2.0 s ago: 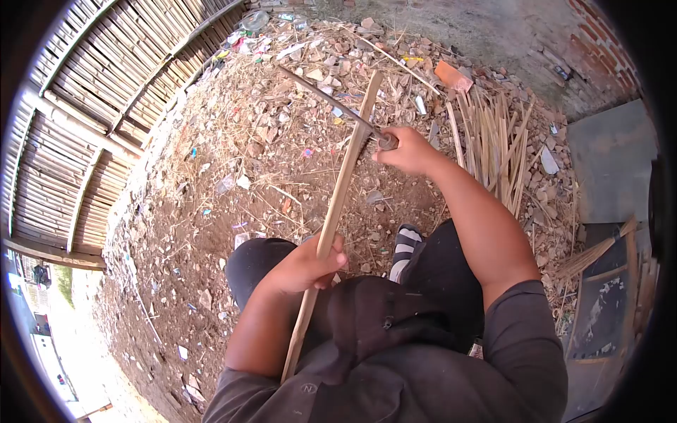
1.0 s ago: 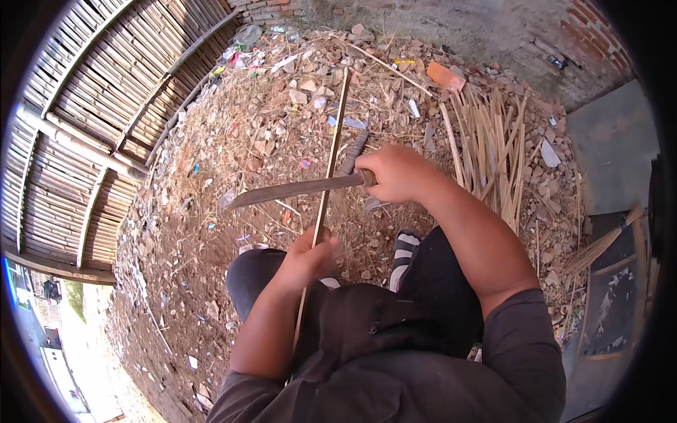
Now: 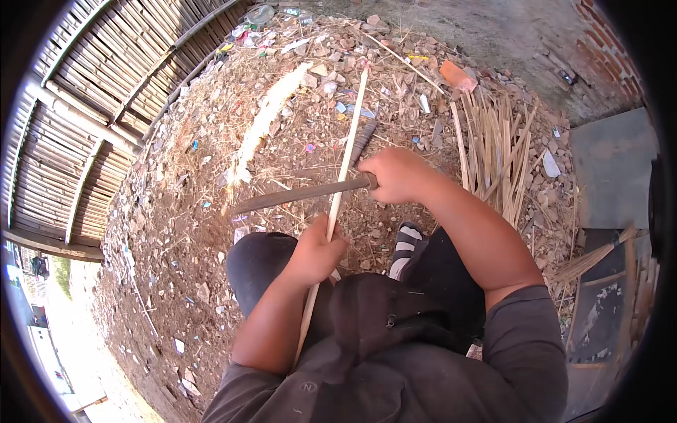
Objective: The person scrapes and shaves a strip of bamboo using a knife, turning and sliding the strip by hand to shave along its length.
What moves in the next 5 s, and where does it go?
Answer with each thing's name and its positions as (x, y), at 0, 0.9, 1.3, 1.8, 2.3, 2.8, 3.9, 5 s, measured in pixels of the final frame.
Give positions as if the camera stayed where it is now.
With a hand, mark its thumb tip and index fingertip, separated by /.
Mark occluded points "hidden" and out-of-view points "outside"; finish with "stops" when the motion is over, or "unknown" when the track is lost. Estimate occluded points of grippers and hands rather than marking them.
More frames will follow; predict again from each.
long knife with wooden handle: (313, 191) (318, 179) (321, 161) (317, 167) (321, 148) (321, 167) (345, 123) (315, 170)
right hand: (375, 185)/(369, 175) (381, 184)/(374, 167) (380, 181)/(378, 173) (380, 181)/(375, 170) (380, 174)/(374, 159) (383, 171)/(380, 160) (389, 159)/(387, 153) (379, 177)/(373, 166)

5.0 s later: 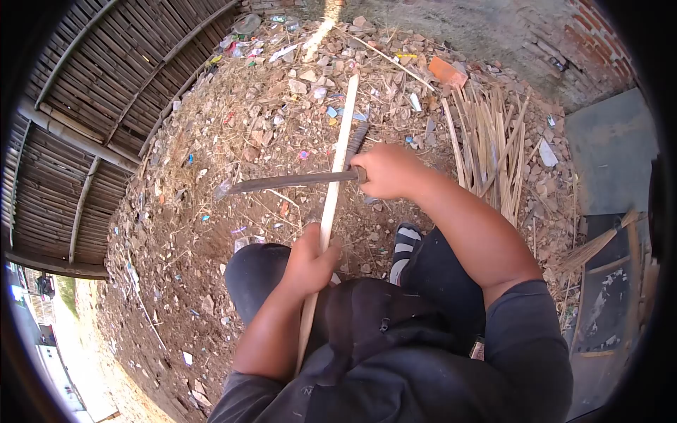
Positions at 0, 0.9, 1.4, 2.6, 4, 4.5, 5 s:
long pale bamboo strip: (328, 220) (330, 224) (332, 228) (332, 223) (340, 209) (345, 223) (355, 221)
long knife with wooden handle: (305, 180) (318, 141) (310, 172) (315, 167) (396, 76) (413, 68) (437, 60)
left hand: (338, 242)/(326, 242) (340, 246)/(325, 243) (339, 248)/(325, 243) (340, 247)/(328, 243) (349, 237)/(325, 215) (285, 393)/(268, 385) (282, 382)/(276, 385)
right hand: (369, 182)/(362, 171) (376, 166)/(371, 152) (372, 184)/(369, 175) (380, 162)/(375, 152) (366, 132)/(381, 132) (381, 123)/(393, 122) (413, 113)/(419, 112)

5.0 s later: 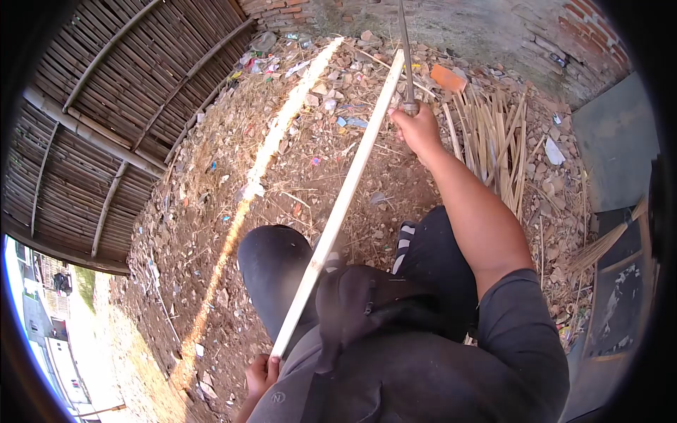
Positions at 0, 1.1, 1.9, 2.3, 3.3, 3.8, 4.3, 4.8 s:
long pale bamboo strip: (342, 204) (323, 186) (321, 186) (322, 186) (319, 176) (324, 174) (336, 175) (323, 183)
long knife with wooden handle: (407, 63) (297, 206) (295, 214) (296, 216) (325, 135) (309, 168) (315, 177) (335, 99)
left hand: (277, 358)/(272, 362) (277, 305)/(264, 307) (271, 303)/(262, 307) (269, 302)/(262, 310) (275, 305)/(263, 308) (276, 306)/(263, 307) (277, 306)/(262, 305) (271, 308)/(250, 304)
right hand: (390, 111)/(398, 111) (345, 205)/(346, 194) (346, 204)/(347, 193) (343, 207)/(344, 195) (365, 164)/(365, 148) (363, 180)/(363, 171) (369, 184)/(366, 174) (346, 163)/(345, 159)

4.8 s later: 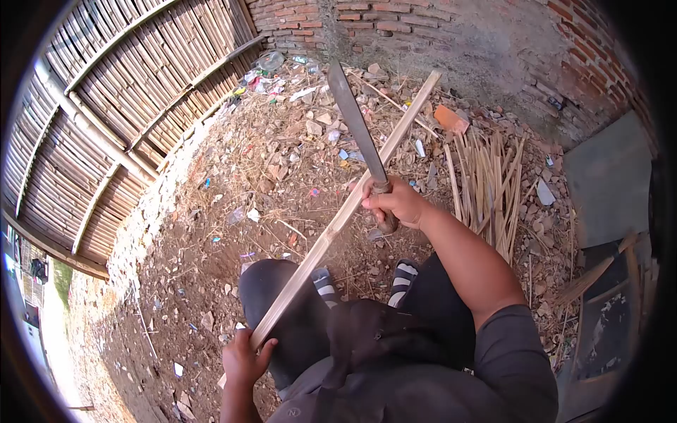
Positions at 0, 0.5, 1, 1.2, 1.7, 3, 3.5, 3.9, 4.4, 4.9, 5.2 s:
long pale bamboo strip: (340, 222) (336, 236) (338, 236) (339, 236) (338, 235) (347, 218) (332, 211) (334, 213) (334, 212) (327, 213) (337, 227)
long knife with wooden handle: (362, 137) (342, 157) (339, 159) (338, 158) (337, 160) (331, 164) (322, 203) (323, 219) (332, 181) (330, 187) (357, 158)
right hand: (366, 204)/(365, 200) (356, 218)/(346, 207) (358, 218)/(348, 208) (357, 219)/(347, 208) (358, 219)/(348, 208) (356, 223)/(347, 209) (376, 216)/(378, 201) (377, 227)/(375, 215) (382, 205)/(381, 195) (376, 213)/(372, 197) (393, 195)/(390, 183)

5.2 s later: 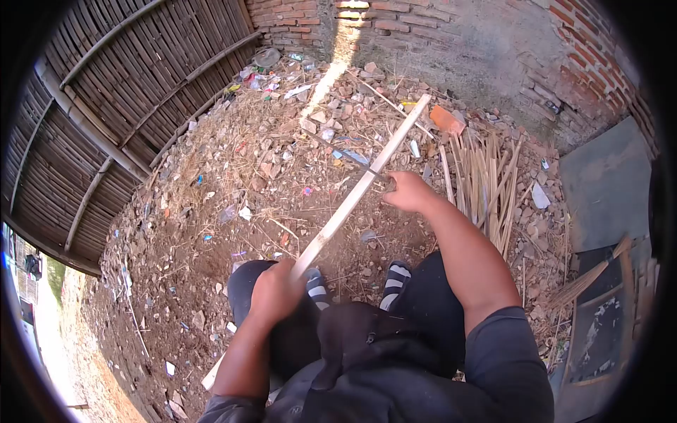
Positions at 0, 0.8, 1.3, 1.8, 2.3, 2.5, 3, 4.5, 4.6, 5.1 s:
long pale bamboo strip: (329, 229) (324, 223) (325, 224) (330, 216) (337, 213) (330, 210) (330, 216) (324, 208) (332, 216) (328, 218)
long knife with wooden handle: (351, 159) (356, 149) (334, 179) (326, 199) (361, 149) (336, 181) (318, 204) (307, 196) (305, 227) (321, 183)
left hand: (304, 279)/(294, 269) (303, 277)/(292, 266) (305, 276)/(293, 266) (307, 274)/(294, 268) (299, 279)/(295, 273) (290, 275)/(286, 267) (300, 268)/(302, 265) (300, 263)/(305, 267) (310, 266)/(314, 270) (309, 262)/(310, 266)
right hand: (387, 197)/(384, 185) (387, 193)/(387, 178) (376, 205)/(375, 189) (375, 214)/(377, 200) (399, 191)/(401, 179) (389, 204)/(388, 189) (373, 219)/(374, 202) (362, 215)/(363, 204) (364, 227)/(366, 216) (365, 212)/(365, 200)

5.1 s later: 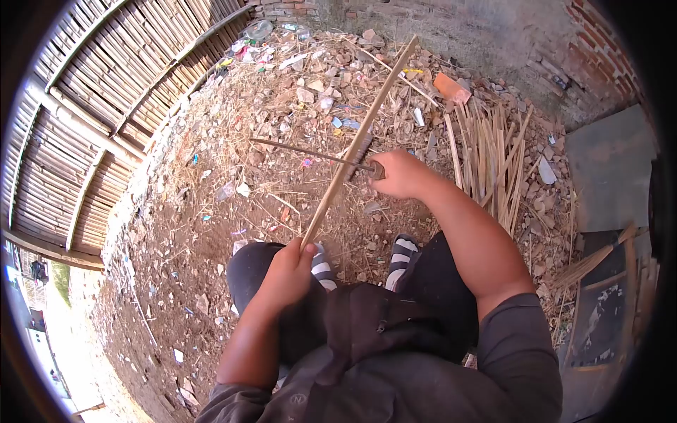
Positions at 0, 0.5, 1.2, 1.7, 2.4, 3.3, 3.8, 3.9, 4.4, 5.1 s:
long pale bamboo strip: (331, 194) (329, 193) (330, 191) (331, 192) (337, 192) (336, 190) (331, 191) (336, 186) (342, 194) (352, 199)
long knife with wooden handle: (322, 155) (303, 190) (311, 185) (332, 133) (354, 119) (323, 176) (341, 125) (328, 151) (349, 125) (369, 116)
left hand: (312, 243)/(313, 247) (311, 243)/(315, 249) (313, 242)/(316, 247) (312, 242)/(313, 247) (316, 249)/(316, 251) (312, 257)/(306, 259) (308, 257)/(300, 261) (307, 256)/(302, 261) (314, 260)/(307, 263) (314, 265)/(310, 268)
right hand: (371, 185)/(370, 172) (368, 200)/(365, 186) (375, 185)/(377, 174) (383, 164)/(385, 154) (397, 151)/(395, 140) (389, 175)/(389, 167) (394, 157)/(397, 149) (389, 169)/(391, 160) (402, 159)/(401, 151) (417, 153)/(415, 145)

